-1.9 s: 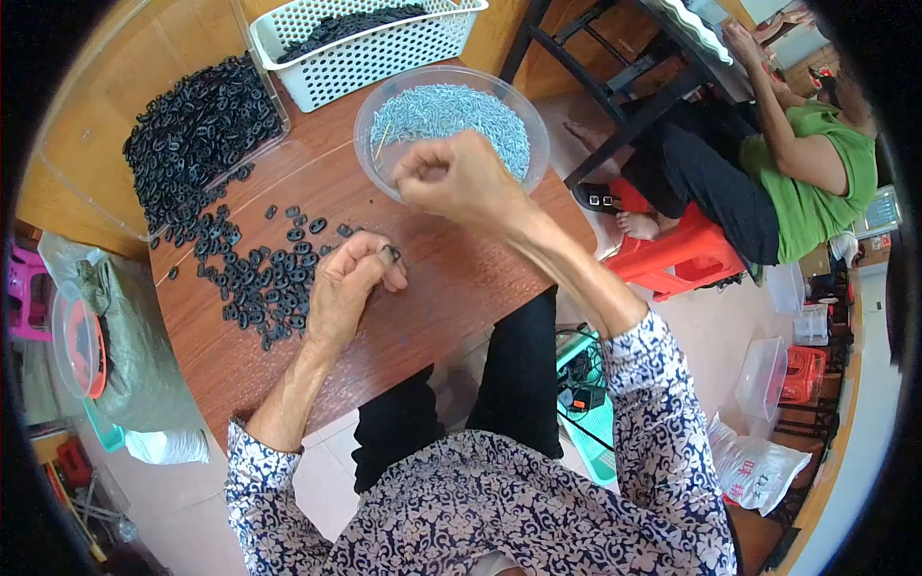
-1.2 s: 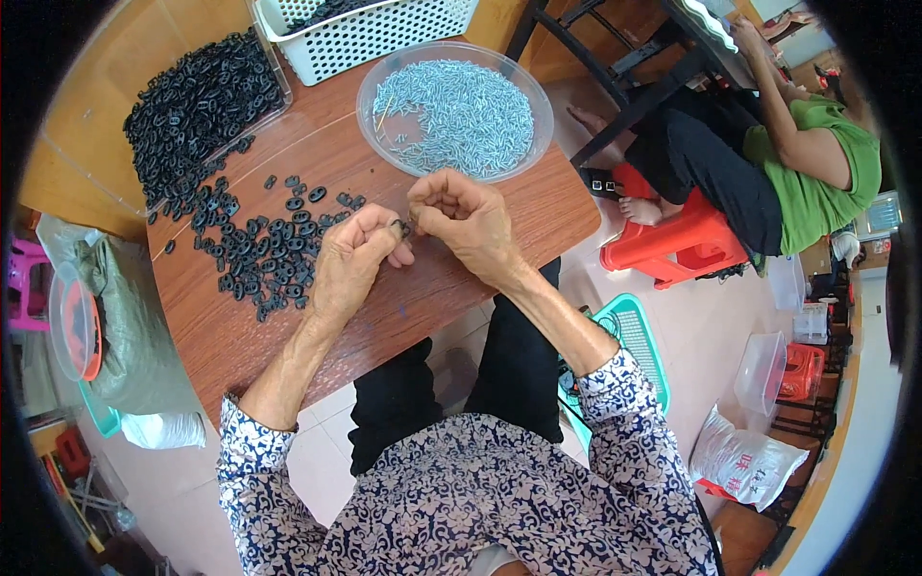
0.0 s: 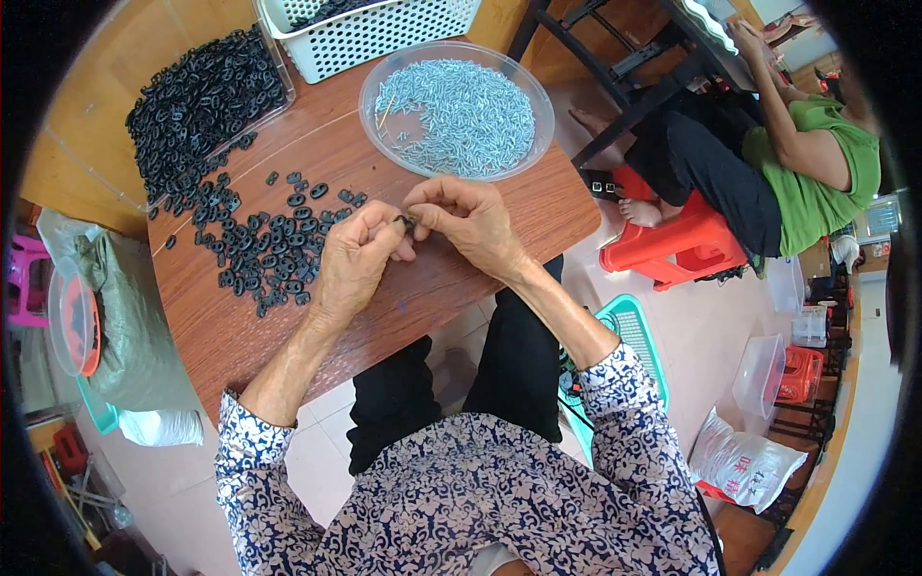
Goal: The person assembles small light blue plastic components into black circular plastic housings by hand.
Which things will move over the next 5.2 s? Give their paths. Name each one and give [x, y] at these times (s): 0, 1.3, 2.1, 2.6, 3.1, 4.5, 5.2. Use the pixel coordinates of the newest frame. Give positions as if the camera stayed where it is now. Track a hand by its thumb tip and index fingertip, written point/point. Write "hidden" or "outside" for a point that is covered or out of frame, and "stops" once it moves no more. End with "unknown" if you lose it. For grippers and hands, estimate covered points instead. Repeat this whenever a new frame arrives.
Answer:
black oval plastic housing cover: hidden hidden hidden [328, 183] [385, 206] [393, 207] [395, 193]
left hand: [399, 223]/[405, 234] [401, 222]/[407, 227] [369, 206]/[377, 205] [320, 196]/[326, 177] [372, 202]/[385, 209] [384, 208]/[392, 208] [387, 186]/[394, 188]
right hand: [413, 216]/[408, 211] [411, 209]/[408, 219] [410, 213]/[412, 210] [412, 218]/[407, 215] [408, 218]/[397, 206] [411, 214]/[406, 199] [414, 212]/[409, 192]

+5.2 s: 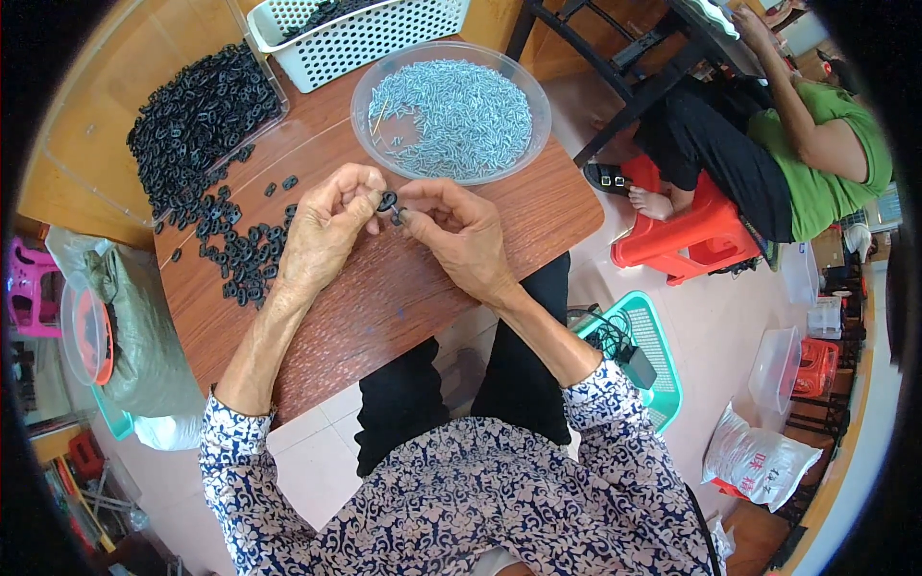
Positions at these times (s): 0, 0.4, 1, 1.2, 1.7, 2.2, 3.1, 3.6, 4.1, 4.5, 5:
black oval plastic housing cover: [386, 202] [389, 196] [393, 200] [401, 203] [403, 197] [401, 203] [399, 209] [398, 215] [402, 216] [405, 221] [412, 206]
left hand: [378, 195]/[385, 196] [380, 192]/[382, 195] [384, 198]/[386, 197] [390, 200]/[392, 199] [394, 199]/[403, 219] [387, 201]/[393, 232] [385, 208]/[388, 234] [384, 211]/[382, 241] [385, 210]/[388, 242] [387, 213]/[388, 247] [391, 206]/[396, 238]
right hand: [406, 220]/[401, 199] [405, 221]/[401, 191] [411, 222]/[404, 190] [408, 222]/[402, 190] [413, 213]/[404, 188] [410, 220]/[401, 191] [402, 232]/[397, 203] [399, 239]/[391, 203] [399, 239]/[394, 209] [398, 242]/[398, 216] [402, 226]/[394, 203]

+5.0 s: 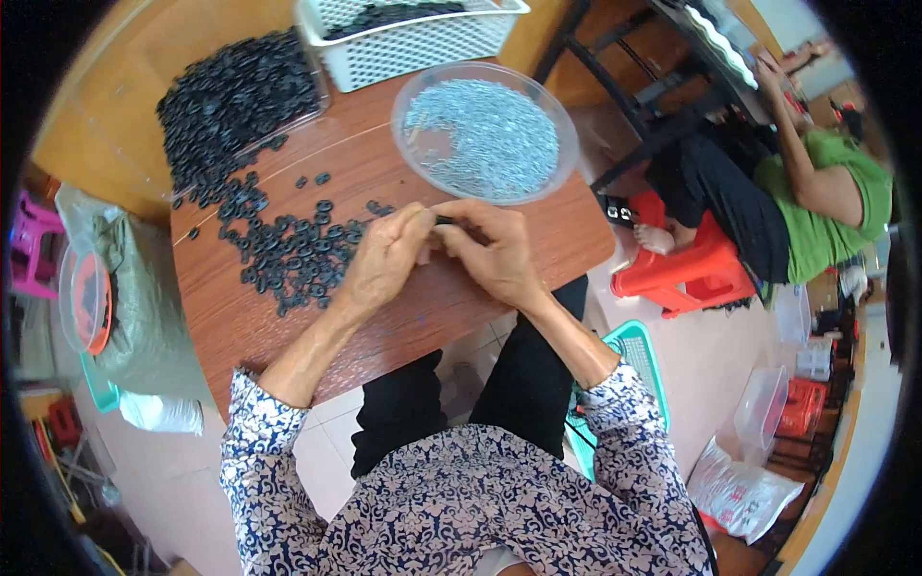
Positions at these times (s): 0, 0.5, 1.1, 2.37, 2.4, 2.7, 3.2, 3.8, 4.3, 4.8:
black oval plastic housing half: hidden hidden [333, 199] [423, 233] [425, 233] [422, 228] hidden hidden hidden hidden
black oval plastic housing half: hidden hidden hidden hidden hidden hidden hidden [344, 169] [423, 226] [427, 237]
left hand: [424, 216]/[422, 247] [425, 225]/[429, 246] [329, 214]/[318, 213] [412, 239]/[416, 233] [413, 240]/[416, 234] [412, 238]/[416, 224] [334, 188]/[340, 175] [333, 173]/[338, 165] [413, 224]/[421, 233] [420, 241]/[428, 240]
right hand: [434, 237]/[429, 214] [406, 72]/[403, 78] [444, 228]/[432, 221] [448, 223]/[435, 208] [445, 225]/[432, 210] [436, 236]/[427, 224] [441, 231]/[434, 220] [443, 234]/[434, 225] [433, 236]/[430, 223] [439, 233]/[437, 234]

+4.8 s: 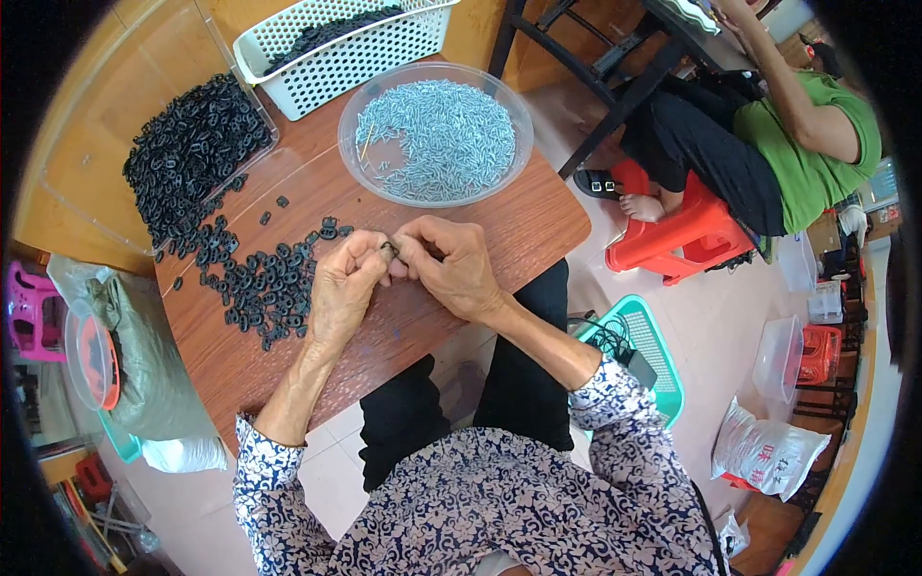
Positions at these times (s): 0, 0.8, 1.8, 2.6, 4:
right hand: [400, 244]/[399, 245] [373, 168]/[376, 163] [394, 243]/[387, 236] stops

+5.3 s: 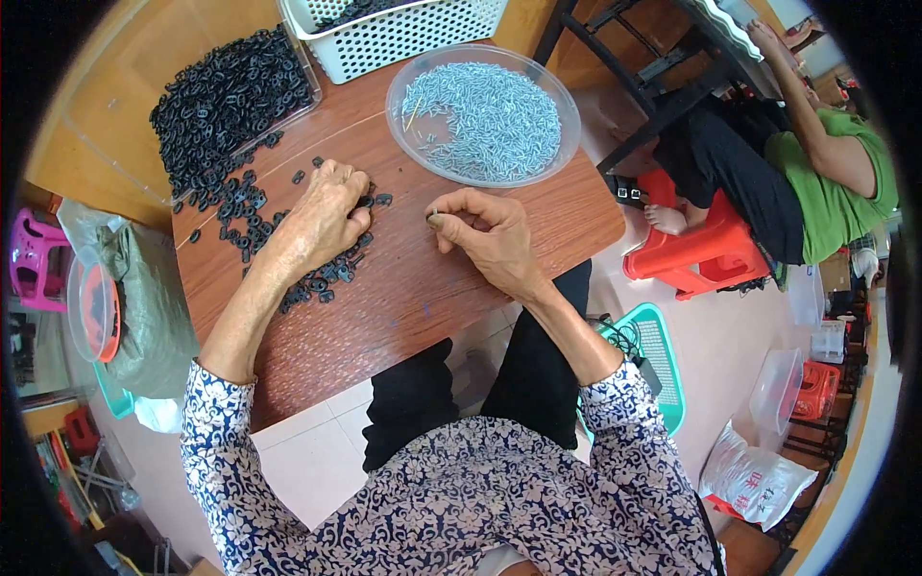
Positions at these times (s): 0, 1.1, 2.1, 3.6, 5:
black oval plastic housing half: [432, 216] [413, 214] stops
black oval plastic housing cover: [364, 202] [400, 213] [394, 196] [409, 197] [413, 217]
left hand: [364, 216]/[357, 204] [398, 224]/[413, 218] [378, 197]/[394, 208] [397, 199]/[408, 222] [399, 211]/[398, 243]
right hand: [434, 224]/[428, 219] [411, 215]/[407, 211] [415, 217]/[407, 203] [422, 216]/[415, 185] [410, 237]/[407, 207]

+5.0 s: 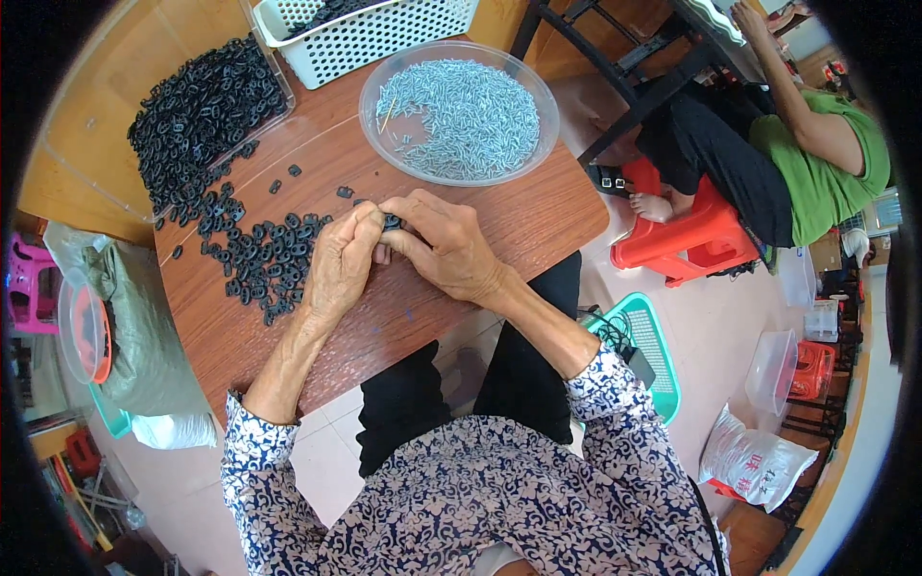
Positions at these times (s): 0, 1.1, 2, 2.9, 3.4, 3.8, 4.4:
black oval plastic housing half: [390, 223] outside hidden hidden hidden hidden hidden
black oval plastic housing cover: [390, 220] outside hidden hidden hidden hidden hidden
black oval plastic housing half: hidden hidden hidden [345, 176] [396, 211] stops
left hand: [376, 216]/[377, 247] [381, 219]/[389, 238] [268, 205]/[265, 207] [332, 178]/[339, 181] [379, 211]/[389, 216] [379, 210]/[396, 214] [387, 221]/[390, 215]
right hand: [388, 240]/[384, 211] outside/[359, 4] [439, 206]/[428, 200] [425, 214]/[416, 201] [404, 215]/[399, 209] [405, 218]/[395, 208] [401, 222]/[402, 214]

